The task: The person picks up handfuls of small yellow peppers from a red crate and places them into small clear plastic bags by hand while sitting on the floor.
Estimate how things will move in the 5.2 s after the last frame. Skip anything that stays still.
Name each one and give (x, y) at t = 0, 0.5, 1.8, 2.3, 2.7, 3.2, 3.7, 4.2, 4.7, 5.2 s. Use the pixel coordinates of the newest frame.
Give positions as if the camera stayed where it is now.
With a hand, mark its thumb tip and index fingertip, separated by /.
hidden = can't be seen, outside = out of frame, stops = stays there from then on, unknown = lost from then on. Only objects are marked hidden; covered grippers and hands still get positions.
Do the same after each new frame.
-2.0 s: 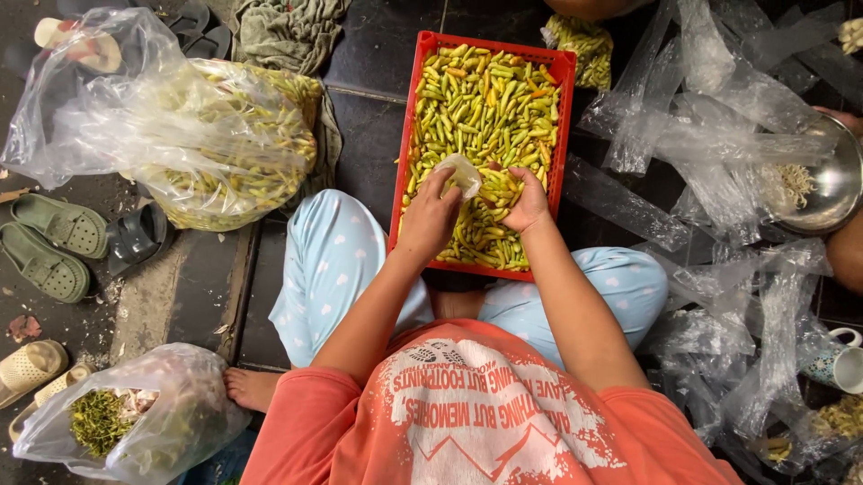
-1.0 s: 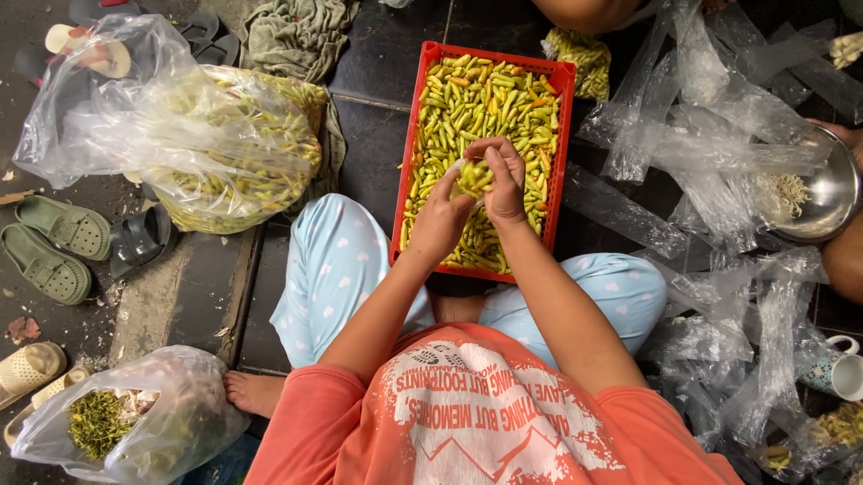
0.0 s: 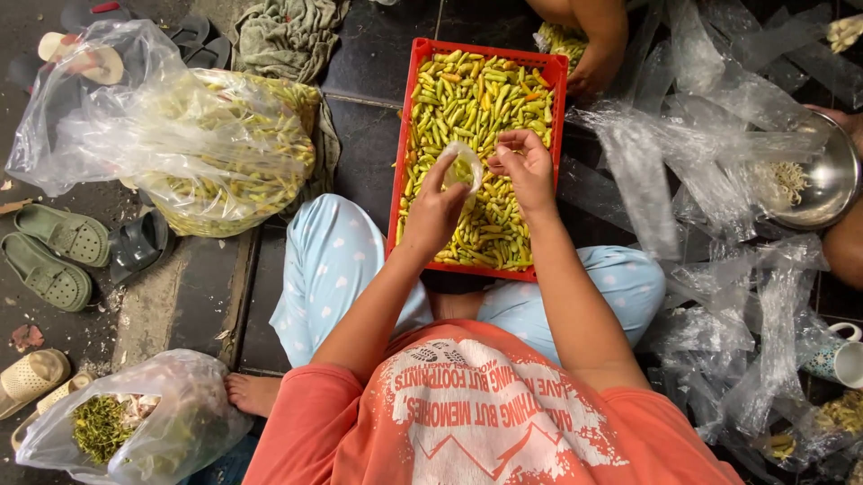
small clear plastic bag: (461, 172) (455, 159) (465, 172) (464, 177) (461, 191) (455, 173) (492, 290) (463, 277) (501, 235) (523, 216)
handful of yellow peppers: hidden (468, 220) (473, 164) (459, 165) hidden hidden hidden hidden hidden hidden
left hand: (467, 194)/(471, 196) (464, 180)/(461, 177) (470, 204)/(468, 201) (466, 208)/(464, 203) (458, 195)/(450, 197) (469, 227)/(462, 230) (505, 281)/(489, 307) (492, 266)/(484, 255) (479, 235)/(471, 249) (515, 246)/(508, 243)
right hand: (499, 146)/(502, 135) (448, 230)/(464, 207) (489, 132)/(480, 137) (464, 154)/(476, 131) (458, 178)/(470, 158) (461, 201)/(463, 205) (548, 201)/(543, 198) (513, 270)/(513, 257) (464, 274)/(475, 271) (508, 243)/(520, 246)

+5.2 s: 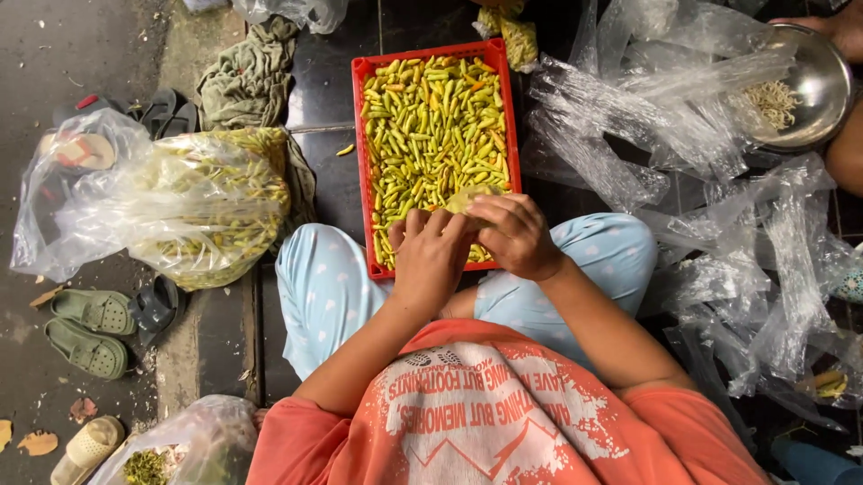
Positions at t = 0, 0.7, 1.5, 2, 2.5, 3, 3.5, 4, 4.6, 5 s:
small clear plastic bag: (472, 206) (456, 220) (447, 238) (447, 239) (448, 239) (451, 229) (450, 227) (456, 223) (442, 229) (476, 238)
left hand: (473, 236)/(463, 235) (450, 238)/(450, 245) (437, 242)/(433, 242) (433, 239)/(437, 235) (436, 234)/(440, 227) (438, 225)/(431, 218) (434, 216)/(436, 213) (443, 219)/(442, 214) (440, 223)/(437, 225) (407, 196)/(404, 193)
right hand: (462, 235)/(477, 235) (458, 229)/(456, 228) (430, 225)/(434, 215) (439, 233)/(441, 220) (432, 234)/(435, 218) (447, 219)/(446, 204) (446, 216)/(463, 198) (453, 213)/(466, 199) (447, 215)/(431, 210) (488, 194)/(481, 193)

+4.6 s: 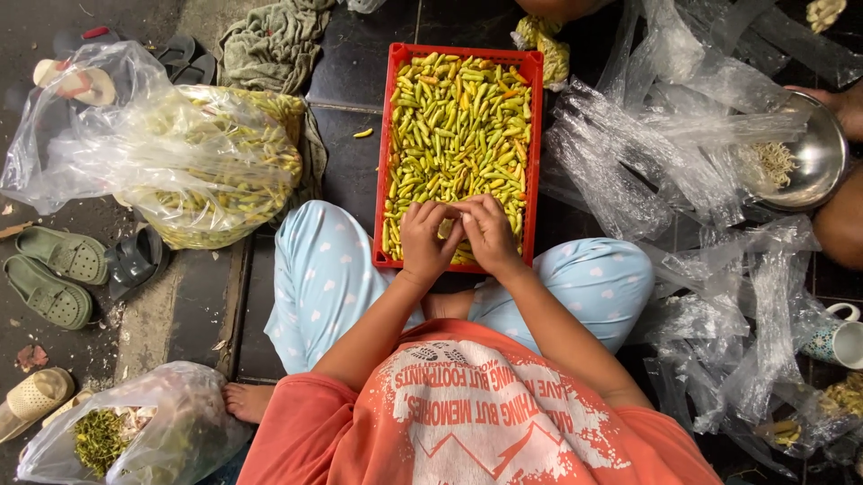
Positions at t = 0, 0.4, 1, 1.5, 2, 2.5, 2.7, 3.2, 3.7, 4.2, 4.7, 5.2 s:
small clear plastic bag: (457, 226) (486, 241) (555, 94) stops
small clear plastic bag: hidden hidden hidden hidden hidden hidden hidden hidden (706, 293) (678, 245) (535, 247) (513, 247)
bunch of empty clear plastic bags: (763, 296) (763, 296) (763, 296) (763, 296) (763, 296) (763, 296) (763, 296) (763, 296) (741, 268) (703, 195) (655, 203) (666, 208)
left hand: (459, 219)/(458, 221) (429, 187)/(428, 184) (370, 151)/(356, 129) (356, 140)/(362, 151) (386, 160)/(384, 159) (454, 190)/(452, 184) (480, 200)/(486, 197) (443, 255)/(447, 246) (430, 256)/(431, 248) (466, 266)/(464, 253) (483, 235)/(489, 234) (487, 266)/(496, 258)
right hand: (466, 213)/(451, 205) (508, 200)/(501, 197) (598, 183)/(606, 175) (679, 455)/(694, 456) (681, 371)/(723, 378) (565, 379)/(629, 388) (567, 377)/(632, 386) (744, 313)/(824, 333) (670, 311)/(701, 309) (661, 259)/(704, 245) (606, 274)/(618, 252) (617, 262)/(664, 218)

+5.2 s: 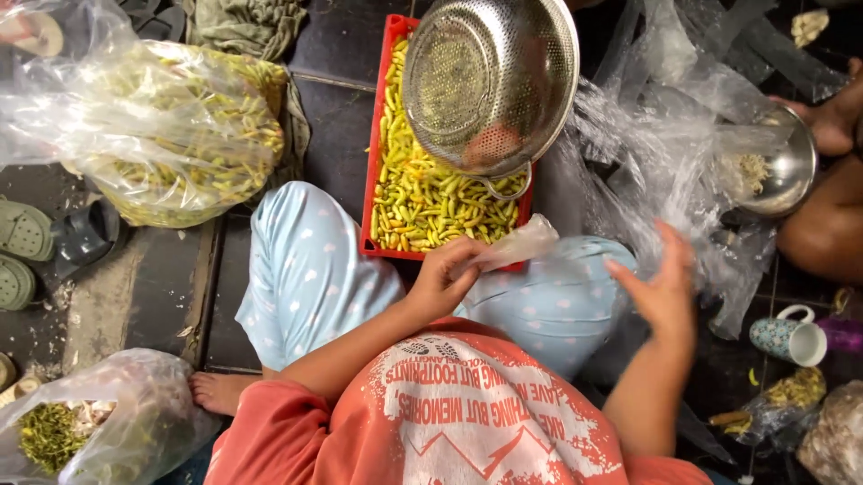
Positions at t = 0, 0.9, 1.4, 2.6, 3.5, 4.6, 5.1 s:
small clear plastic bag: (514, 247) (478, 233) (471, 231) (486, 225) (466, 249) (424, 205) (447, 196)
left hand: (486, 265)/(496, 257) (495, 260)/(489, 257) (494, 281)/(489, 285) (473, 255)/(474, 244) (478, 291)/(472, 283) (425, 228)/(418, 221) (449, 220)/(442, 215)
right hand: (610, 264)/(658, 224) (478, 275)/(496, 281) (517, 247)/(527, 255) (495, 250)/(497, 230) (488, 251)/(485, 247) (496, 137)/(476, 134) (514, 131)/(495, 125)

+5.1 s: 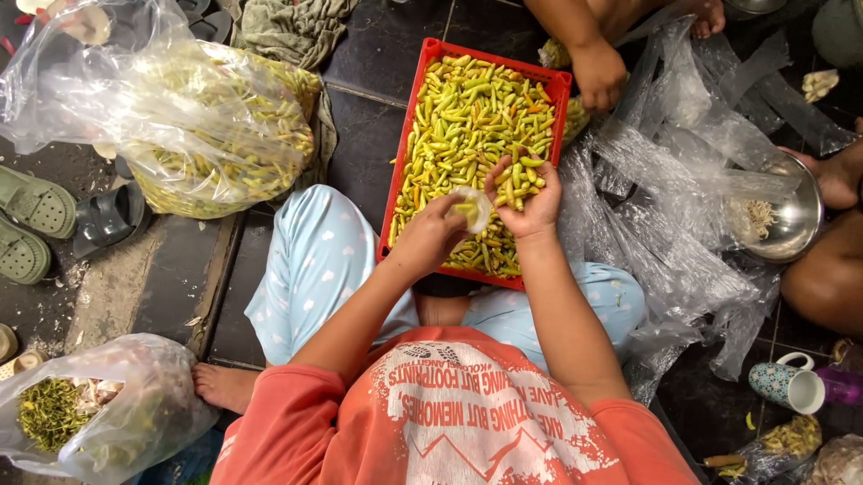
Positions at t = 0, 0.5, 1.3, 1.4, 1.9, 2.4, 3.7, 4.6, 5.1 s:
small clear plastic bag: (468, 212) (484, 203) (483, 200) (481, 200) (451, 191) (447, 191) (466, 199) stops
handful of yellow peppers: (518, 181) (497, 193) hidden hidden hidden hidden hidden hidden hidden
handful of yellow peppers: hidden hidden hidden hidden hidden (497, 185) (513, 167) (467, 190) hidden
left hand: (468, 235)/(462, 230) (483, 228)/(481, 225) (485, 227)/(485, 224) (483, 229)/(481, 224) (455, 212)/(453, 212) (452, 217)/(451, 211) (459, 223)/(466, 219) stops
right hand: (537, 157)/(519, 149) (525, 173)/(504, 162) (470, 209)/(490, 171) (477, 207)/(494, 172) (456, 225)/(487, 178) (482, 191)/(493, 171) (540, 139)/(515, 136) (455, 190)/(459, 169) (467, 190)/(476, 168)

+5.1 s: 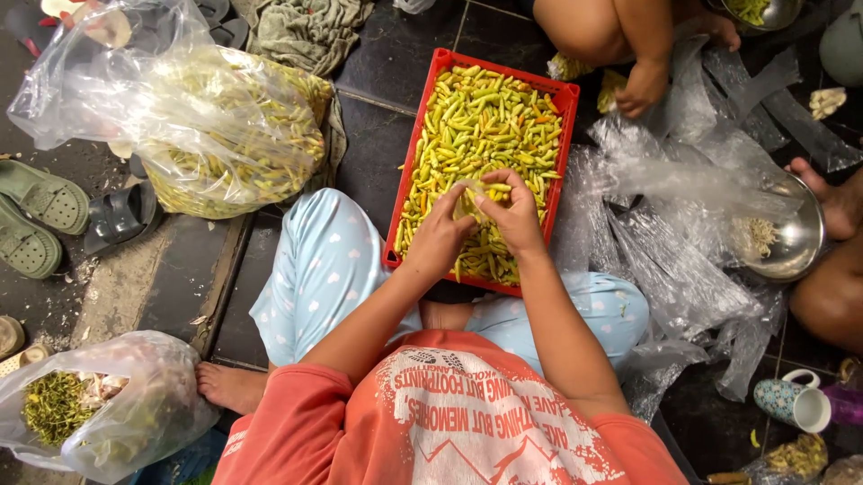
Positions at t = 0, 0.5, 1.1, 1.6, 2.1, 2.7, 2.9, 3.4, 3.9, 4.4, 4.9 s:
small clear plastic bag: (468, 203) (470, 205) (468, 215) (478, 225) (503, 199) (461, 128) (434, 124) (443, 149) (467, 178) (481, 193) (480, 192)
handful of yellow peppers: hidden hidden hidden hidden hidden hidden hidden (504, 176) (524, 191) (536, 162) (489, 178)
left hand: (470, 231)/(470, 228) (472, 226)/(473, 222) (472, 233)/(476, 231) (483, 240)/(487, 240) (508, 218)/(510, 219) (463, 137)/(462, 139) (441, 146)/(443, 143) (455, 167)/(454, 166) (480, 199)/(477, 198) (491, 220)/(488, 221) (486, 215)/(488, 214)
right hand: (475, 197)/(484, 176) (473, 203)/(480, 180) (472, 217)/(476, 206) (491, 226)/(485, 211) (529, 195)/(533, 185) (493, 188)/(497, 171) (456, 176)/(471, 145) (487, 174)/(493, 168) (532, 163)/(514, 164) (559, 129)/(542, 132) (501, 154)/(492, 142)

